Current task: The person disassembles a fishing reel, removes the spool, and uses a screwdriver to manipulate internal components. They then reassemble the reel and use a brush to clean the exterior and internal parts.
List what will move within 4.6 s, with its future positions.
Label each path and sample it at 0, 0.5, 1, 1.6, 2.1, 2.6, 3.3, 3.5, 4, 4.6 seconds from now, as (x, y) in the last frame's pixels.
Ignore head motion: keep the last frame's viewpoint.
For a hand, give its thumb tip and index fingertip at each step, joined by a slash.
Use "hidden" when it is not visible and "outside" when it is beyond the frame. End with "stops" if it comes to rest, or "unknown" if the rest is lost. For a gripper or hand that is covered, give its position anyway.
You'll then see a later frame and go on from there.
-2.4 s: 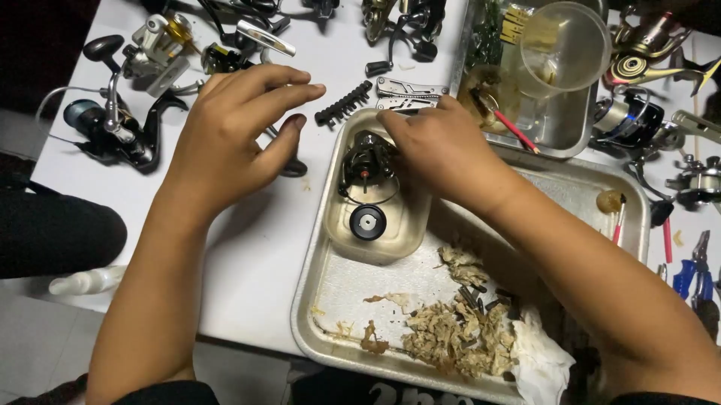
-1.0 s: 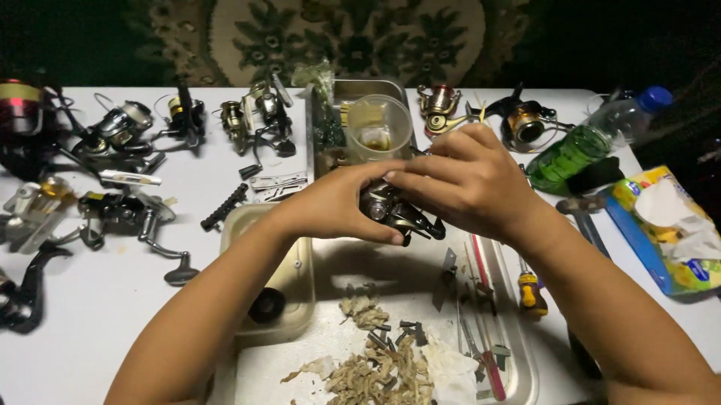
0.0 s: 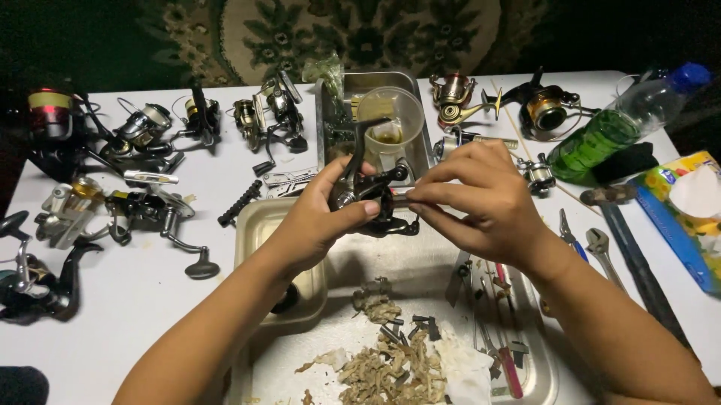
black spinning reel body: (372, 197) (365, 215) (363, 226) (350, 220) (313, 191) (298, 173) (248, 158) (252, 159) (254, 159) (284, 194)
black reel spool: (286, 298) (286, 298) (286, 298) (286, 298) (286, 298) (286, 298) (284, 282) (314, 247) (374, 247) (369, 244)
left hand: (378, 206)/(374, 173) (363, 205)/(370, 188) (364, 216)/(373, 195) (353, 216)/(356, 193) (305, 181)/(307, 175) (284, 175)/(289, 153) (205, 152)/(223, 145) (215, 152)/(233, 151) (225, 153)/(235, 144) (278, 187)/(284, 171)
right hand: (409, 207)/(413, 197) (402, 217)/(404, 208) (380, 230)/(386, 225) (416, 223)/(410, 199) (434, 215)/(426, 175) (398, 246)/(383, 227) (291, 294)/(254, 280) (320, 264)/(288, 225) (380, 264)/(361, 230) (352, 199)/(347, 178)

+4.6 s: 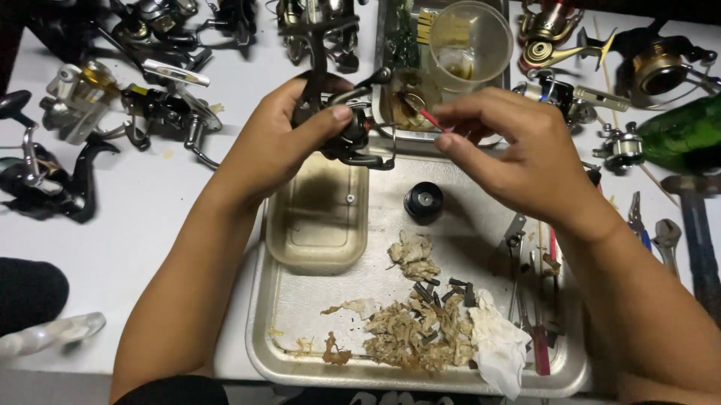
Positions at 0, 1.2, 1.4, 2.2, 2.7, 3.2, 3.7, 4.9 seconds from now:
black spinning reel body: (338, 121) (239, 153) (268, 165) (295, 173) (303, 175) (315, 184) (314, 195) (325, 221)
left hand: (345, 111)/(348, 92) (237, 144)/(239, 130) (277, 163)/(276, 137) (305, 175)/(299, 180) (314, 176)/(303, 177) (327, 195)/(313, 161) (327, 197)/(314, 173) (287, 238)/(319, 201)
right hand: (436, 142)/(431, 114) (299, 231)/(295, 233) (367, 198)/(355, 196) (422, 182)/(413, 167) (377, 186)/(368, 174) (444, 181)/(429, 178) (457, 176)/(444, 168) (432, 217)/(437, 176)

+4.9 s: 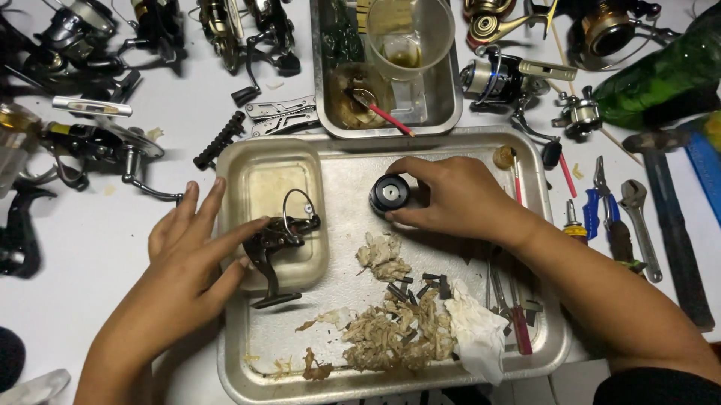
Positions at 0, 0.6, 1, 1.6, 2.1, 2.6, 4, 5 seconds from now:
black spinning reel body: (276, 242) (283, 258) stops
black reel spool: (390, 194) (434, 190) (355, 149) (404, 168) (403, 166) (399, 164) (398, 156) (403, 161)
left hand: (240, 265)/(268, 222) (455, 208)/(439, 153) (357, 175)/(384, 132) (411, 201)/(418, 158) (411, 188)/(425, 149) (403, 190)/(422, 150) (394, 181)/(416, 144) (397, 183)/(416, 143)
right hand: (392, 218)/(391, 175) (427, 213)/(416, 162) (473, 155)/(446, 143) (440, 144)/(436, 123) (423, 160)/(421, 147) (415, 163)/(409, 157) (416, 168)/(416, 160) (433, 148)/(425, 138)

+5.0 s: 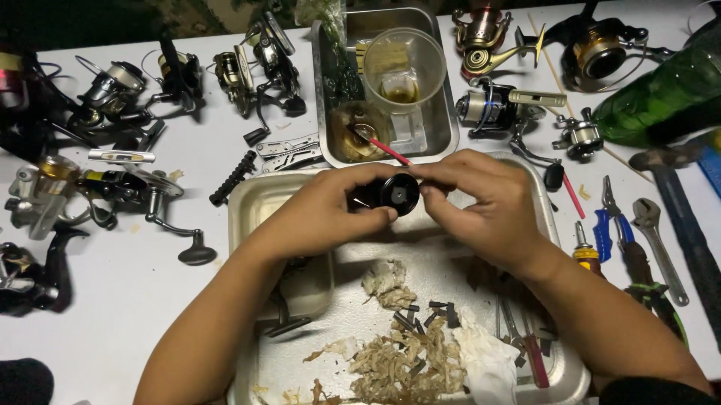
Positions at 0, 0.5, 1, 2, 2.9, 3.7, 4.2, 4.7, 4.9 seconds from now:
black reel spool: (394, 195) (394, 191) (394, 190) (384, 192) (383, 198) (384, 207) (383, 211) stops
left hand: (392, 215)/(409, 176) (393, 213)/(405, 170) (396, 218)/(403, 170) (386, 198)/(399, 174) (388, 204)/(400, 181) (393, 208)/(405, 199) (386, 222)/(404, 210) (396, 213)/(413, 217) (395, 214)/(412, 213)
right hand: (423, 181)/(414, 172) (430, 186)/(427, 174) (414, 195)/(415, 186) (406, 195)/(400, 190) (407, 199)/(404, 195) (403, 207)/(392, 193) (405, 222)/(397, 202) (404, 223)/(405, 209) (404, 219)/(407, 211)

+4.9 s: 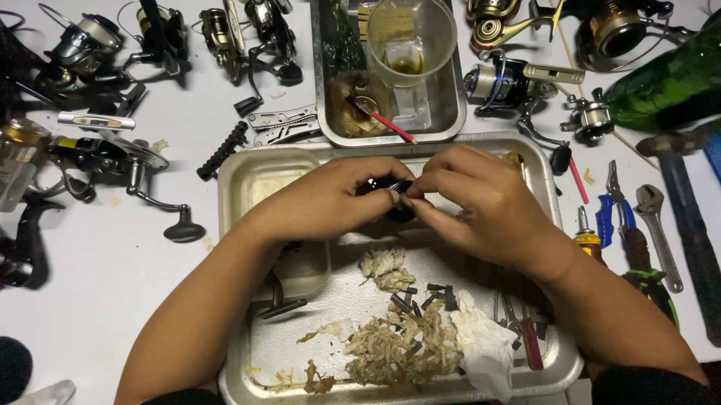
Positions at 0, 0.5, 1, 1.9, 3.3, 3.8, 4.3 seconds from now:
black reel spool: (389, 195) (391, 194) (388, 189) (389, 185) (394, 181) (383, 174) (367, 161)
left hand: (400, 193)/(418, 193) (393, 204)/(416, 194) (391, 200)/(410, 188) (392, 199)/(404, 188) (393, 193)/(405, 174) (378, 183)/(390, 167) (362, 162)/(365, 151)
right hand: (409, 200)/(413, 191) (411, 200)/(411, 192) (407, 192)/(415, 189) (403, 198)/(409, 188) (410, 185)/(413, 180) (394, 210)/(401, 179) (537, 180)/(543, 161)

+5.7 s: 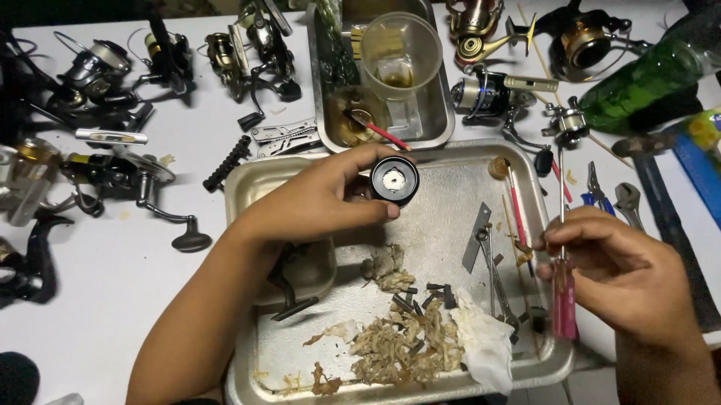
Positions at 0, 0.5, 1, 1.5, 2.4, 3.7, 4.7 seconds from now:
screwdriver with translucent pink handle: (562, 259) (631, 143) (541, 219) (508, 235) (492, 260) stops
left hand: (394, 215)/(405, 158) (396, 212)/(409, 177) (413, 209)/(404, 183) (412, 208)/(401, 181) (412, 210)/(403, 183) (406, 204)/(391, 172) (408, 208)/(399, 169)
right hand: (548, 278)/(551, 244) (621, 144)/(599, 129) (491, 226)/(488, 204) (471, 233)/(474, 218) (435, 233)/(461, 233) (438, 235)/(464, 234) (441, 235)/(436, 201)

